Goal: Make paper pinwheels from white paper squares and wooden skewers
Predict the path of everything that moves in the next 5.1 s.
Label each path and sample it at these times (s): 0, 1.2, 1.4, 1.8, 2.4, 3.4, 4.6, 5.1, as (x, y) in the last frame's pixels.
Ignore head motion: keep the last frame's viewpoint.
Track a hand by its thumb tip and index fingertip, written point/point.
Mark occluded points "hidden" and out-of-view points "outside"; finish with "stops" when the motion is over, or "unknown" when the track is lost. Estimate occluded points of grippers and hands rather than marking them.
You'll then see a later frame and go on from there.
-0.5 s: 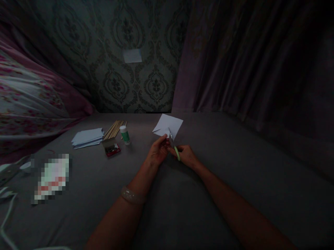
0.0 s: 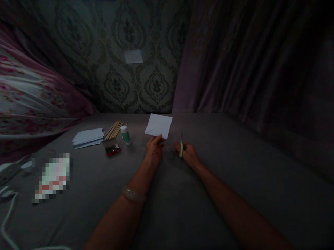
white paper square: (159, 126) (172, 135) (173, 133) (179, 132) (176, 131) (159, 124) (162, 125) (162, 125)
green-handled scissors: (181, 144) (186, 139) (185, 140) (191, 138) (189, 140) (176, 149) (174, 151) (174, 150)
left hand: (164, 135)/(158, 139) (168, 139)/(164, 137) (167, 138)/(163, 137) (165, 133)/(162, 135) (178, 140)/(172, 142) (163, 134)/(157, 138) (167, 135)/(163, 137) (167, 136)/(163, 137)
right hand: (174, 143)/(178, 151) (179, 143)/(181, 145) (178, 143)/(180, 146) (183, 140)/(184, 144) (180, 140)/(183, 145) (168, 150)/(176, 157) (167, 154)/(174, 162) (167, 154)/(174, 161)

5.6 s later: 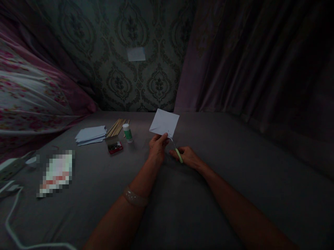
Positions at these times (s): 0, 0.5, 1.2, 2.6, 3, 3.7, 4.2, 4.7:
white paper square: (164, 123) (164, 122) (167, 123) (172, 125) (172, 125) (172, 124) (172, 125) (157, 123)
left hand: (169, 133)/(165, 135) (169, 133)/(164, 136) (171, 134)/(165, 137) (174, 137)/(170, 137) (173, 136)/(168, 139) (172, 135)/(169, 137) (172, 135)/(169, 137) (161, 132)/(156, 136)
right hand: (169, 152)/(177, 160) (169, 152)/(177, 159) (170, 151)/(178, 158) (171, 148)/(178, 156) (171, 148)/(178, 157) (171, 148)/(177, 157) (171, 148)/(178, 156) (174, 159)/(184, 162)

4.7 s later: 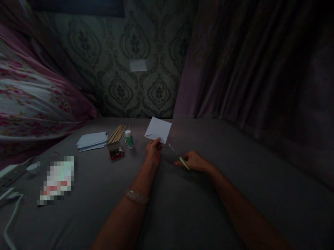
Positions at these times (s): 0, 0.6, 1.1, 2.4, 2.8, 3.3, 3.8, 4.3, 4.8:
white paper square: (158, 130) (160, 130) (168, 130) (164, 134) (175, 144) (175, 153) stops
green-handled scissors: (180, 157) (166, 157) (168, 160) (208, 151) (213, 152) (216, 154) stops
left hand: (162, 138)/(157, 142) (162, 138)/(160, 141) (165, 139)/(164, 143) (161, 141)/(161, 143) (169, 145)/(166, 150) (171, 153)/(167, 150) (175, 161)/(178, 157) (149, 143)/(149, 144) (134, 139)/(124, 134)
right hand: (175, 165)/(185, 168) (161, 167)/(171, 168) (162, 173)/(169, 170) (208, 156)/(210, 155) (217, 154)/(217, 154) (175, 161)/(175, 154) stops

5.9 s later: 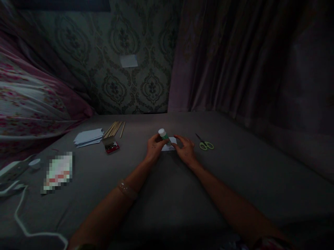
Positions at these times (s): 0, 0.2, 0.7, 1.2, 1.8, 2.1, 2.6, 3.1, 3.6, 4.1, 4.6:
green and white glue stick: (165, 137) (169, 139) (180, 131) (171, 133) (168, 136) stops
left hand: (168, 139)/(166, 137) (172, 142)/(170, 138) (158, 139)/(160, 137) (163, 149)/(165, 150) (163, 149)/(165, 151) (163, 149)/(166, 150) (163, 149)/(167, 149) (163, 149)/(166, 148) (163, 149)/(166, 148) (165, 148)/(166, 149) (166, 147)/(165, 147)
right hand: (173, 142)/(173, 137) (171, 145)/(172, 137) (181, 135)/(184, 133) (169, 131)/(174, 134) (165, 134)/(169, 136) (165, 135)/(167, 136) (165, 137)/(168, 135) stops

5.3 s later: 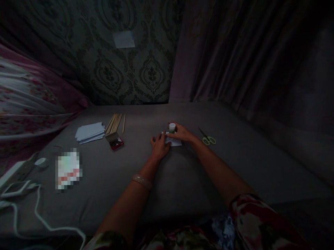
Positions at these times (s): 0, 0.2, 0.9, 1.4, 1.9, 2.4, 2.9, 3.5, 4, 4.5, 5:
green and white glue stick: (172, 131) (172, 131) (171, 132) (171, 133) (171, 132) (182, 126) (183, 131) (171, 130) stops
left hand: (169, 142)/(167, 131) (170, 142)/(167, 132) (170, 143)/(167, 134) (170, 143)/(167, 135) (170, 143)/(167, 135) (168, 142)/(167, 134) (172, 150)/(173, 147) (172, 150)/(173, 146) stops
right hand: (167, 134)/(167, 125) (167, 123)/(168, 124) (169, 121)/(168, 128) (169, 121)/(169, 129) (170, 121)/(169, 129) (189, 114)/(186, 120) (182, 125)/(187, 124) (166, 131)/(170, 126) (167, 133)/(171, 131) (170, 136)/(171, 131) (168, 134)/(172, 131)

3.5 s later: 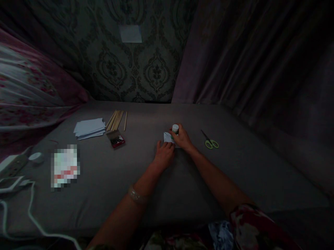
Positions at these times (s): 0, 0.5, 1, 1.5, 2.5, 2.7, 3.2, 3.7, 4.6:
right hand: (170, 131)/(173, 127) (170, 134)/(174, 132) (174, 137)/(174, 132) (172, 135)/(176, 132) unknown

